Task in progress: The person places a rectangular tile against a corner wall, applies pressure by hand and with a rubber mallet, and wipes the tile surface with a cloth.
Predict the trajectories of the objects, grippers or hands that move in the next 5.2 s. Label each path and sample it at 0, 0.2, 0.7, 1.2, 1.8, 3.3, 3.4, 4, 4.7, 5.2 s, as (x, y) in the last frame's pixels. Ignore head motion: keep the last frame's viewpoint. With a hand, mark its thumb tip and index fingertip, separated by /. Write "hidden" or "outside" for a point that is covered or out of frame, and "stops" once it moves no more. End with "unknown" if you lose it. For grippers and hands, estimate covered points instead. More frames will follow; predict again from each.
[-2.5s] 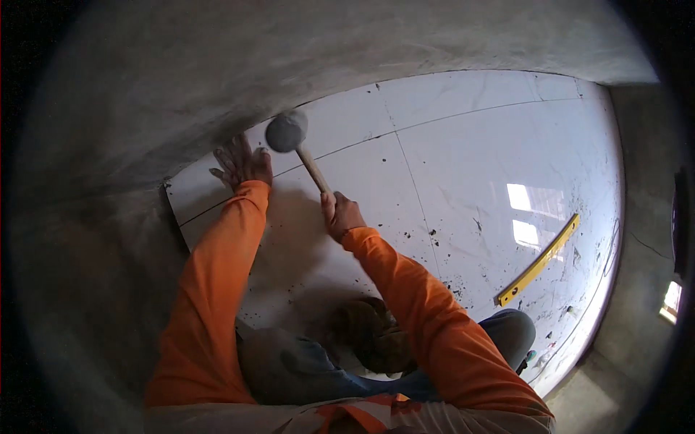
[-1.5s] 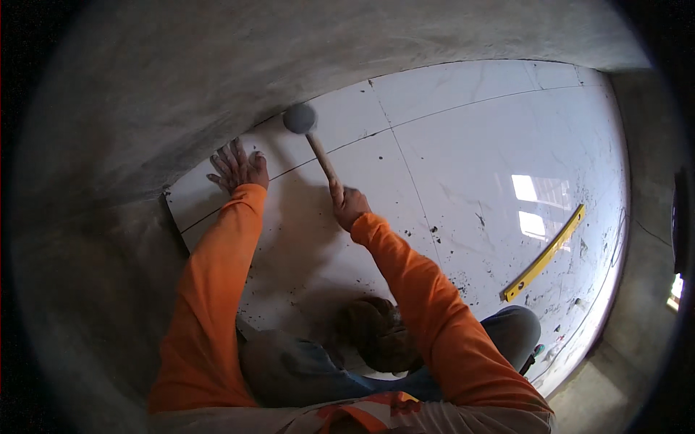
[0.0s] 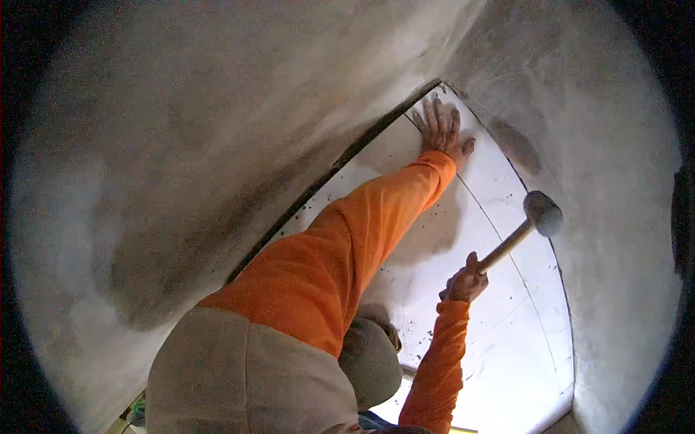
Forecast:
rubber mallet with wooden handle: (520, 233) (521, 237) (539, 240) (531, 220) (504, 179) (527, 183) (500, 185) (516, 185) (513, 191) (520, 204)
left hand: (476, 146)/(460, 110) (471, 136)/(455, 107) (453, 129)/(438, 99) (453, 127)/(439, 99) (447, 128)/(434, 100) (431, 165)/(434, 141) (435, 165)/(441, 143) (431, 170)/(438, 144) (430, 174)/(436, 146) (465, 137)/(460, 103)
right hand: (480, 256)/(469, 275) (480, 251)/(469, 266) (484, 247)/(474, 262) (473, 234)/(467, 249) (462, 216)/(457, 233) (469, 215)/(465, 229) (462, 220)/(460, 234) (466, 221)/(462, 235) (463, 226)/(461, 241) (462, 232)/(459, 244)

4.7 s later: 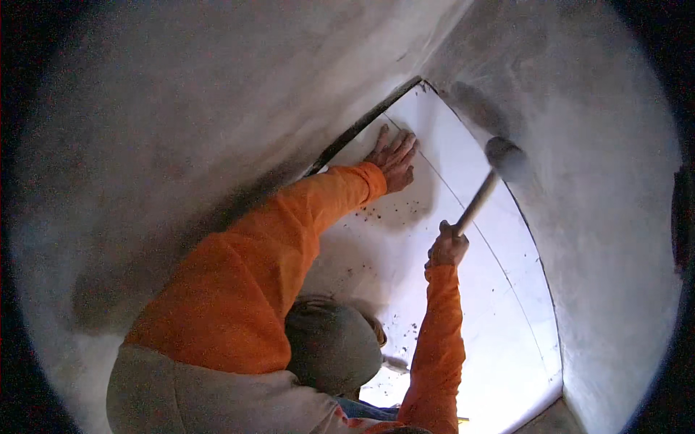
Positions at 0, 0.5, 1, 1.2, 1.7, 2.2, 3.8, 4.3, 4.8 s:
rubber mallet with wooden handle: (489, 184) (495, 198) (473, 204) (500, 193) (475, 197) (485, 216) (505, 223) (510, 239) (510, 255)
left hand: (404, 170)/(410, 141) (440, 132)/(435, 98) (444, 135)/(440, 103) (440, 130)/(437, 100) (425, 124)/(427, 97) (430, 127)/(440, 106) (458, 170)/(475, 156) (463, 178)/(482, 157) (463, 188)/(481, 164)
right hand: (438, 220)/(437, 234) (438, 226)/(435, 238) (433, 229)/(431, 243) (442, 225)/(436, 239) (435, 229)/(429, 236) (447, 243)/(439, 251) (453, 249)/(447, 256) (461, 255)/(455, 260) (461, 262)/(453, 267)

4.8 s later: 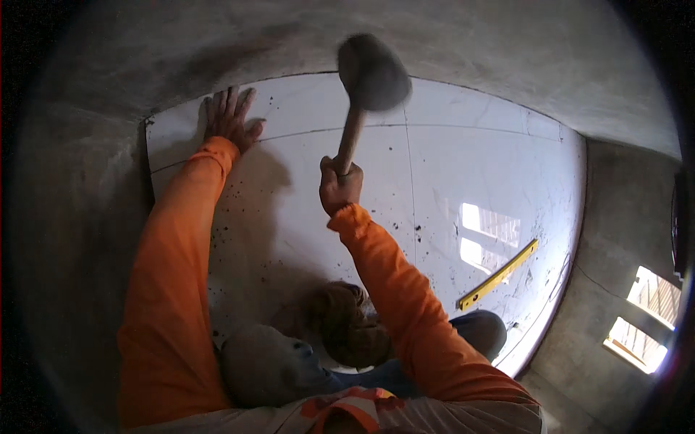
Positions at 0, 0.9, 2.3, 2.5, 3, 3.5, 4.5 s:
rubber mallet with wooden handle: (358, 109) (334, 91) (339, 102) (335, 117) (399, 164) (432, 215) (456, 224)
crumpled brown cloth: (349, 324) (349, 324) (349, 324) (349, 324) (349, 324) (349, 324) (360, 348)
left hand: (259, 121)/(249, 90) (245, 120)/(238, 90) (248, 120)/(241, 91) (246, 121)/(241, 90) (246, 130)/(222, 106) (359, 146)/(331, 116) (334, 319)/(343, 304)
right hand: (322, 169)/(326, 179) (325, 165)/(330, 178) (328, 168)/(331, 176) (332, 167)/(334, 173) (358, 211)/(357, 221) (386, 246)/(384, 255) (414, 251)/(409, 260)

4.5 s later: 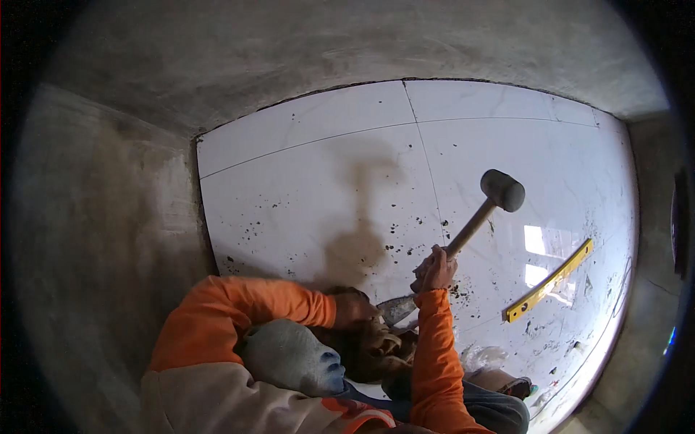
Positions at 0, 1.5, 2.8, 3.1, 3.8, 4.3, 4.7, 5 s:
rubber mallet with wooden handle: (482, 214) (479, 231) (336, 115) (316, 119) (344, 106) (380, 117) (375, 97) (391, 120)
crumpled brown cloth: (374, 344) (371, 298) stops
left hand: (363, 323)/(373, 309) (420, 190)/(420, 161) (293, 130)/(273, 118) (292, 128)/(272, 114) (291, 130)/(271, 116) (293, 131)/(279, 115) (294, 133)/(293, 111) (304, 129)/(304, 108)
right hand: (441, 247)/(437, 257) (435, 266)/(432, 273) (354, 162)/(363, 164) (347, 158)/(355, 157) (362, 162)/(368, 167) (375, 158)/(378, 165) (372, 155)/(375, 162) (380, 164)/(383, 168)

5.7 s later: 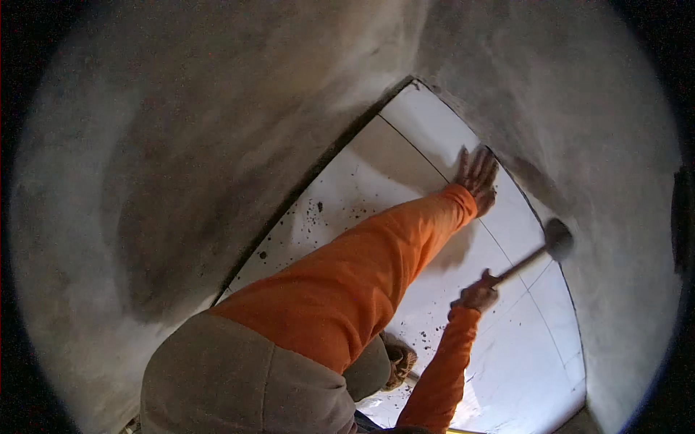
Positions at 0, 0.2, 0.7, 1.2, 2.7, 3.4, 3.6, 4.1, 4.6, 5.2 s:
rubber mallet with wooden handle: (535, 255) (524, 258) (543, 287) (569, 264) (555, 245) (494, 175) (474, 171) (516, 196) (560, 218) (523, 226)
left hand: (494, 192)/(495, 161) (499, 186)/(503, 158) (478, 165)/(478, 133) (475, 165)/(476, 136) (447, 137)/(432, 107) (441, 145)/(435, 115) stops
right hand: (486, 267)/(479, 282) (497, 274)/(491, 286) (500, 271)/(489, 281) (498, 247)/(487, 259) (491, 241)/(473, 245) (464, 216)/(450, 237) (457, 213)/(444, 234) (462, 215)/(449, 235) (469, 224)/(460, 235) (458, 228)/(449, 241)

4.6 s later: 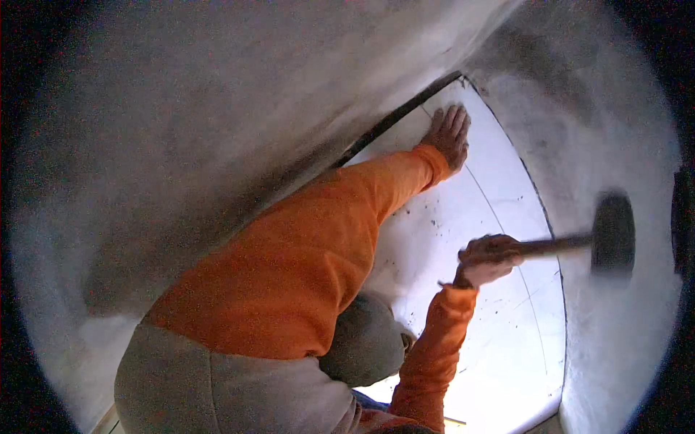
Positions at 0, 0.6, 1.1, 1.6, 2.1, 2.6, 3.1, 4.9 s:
rubber mallet with wooden handle: (576, 243) (540, 241) (498, 203) (544, 214) (507, 199) (549, 242) (539, 223) (534, 234)
left hand: (467, 141)/(468, 113) (470, 145)/(471, 115) (467, 146)/(468, 115) (483, 132)/(477, 96) (485, 137)/(479, 98) (484, 134)/(479, 97) (477, 135)/(475, 99) (450, 159)/(452, 127)
right hand: (491, 230)/(479, 238) (479, 231)/(467, 242) (478, 241)/(458, 254) (490, 240)/(473, 253) (487, 232)/(470, 245) (489, 244)/(470, 250) (487, 246)/(467, 256) (493, 261)/(466, 267)

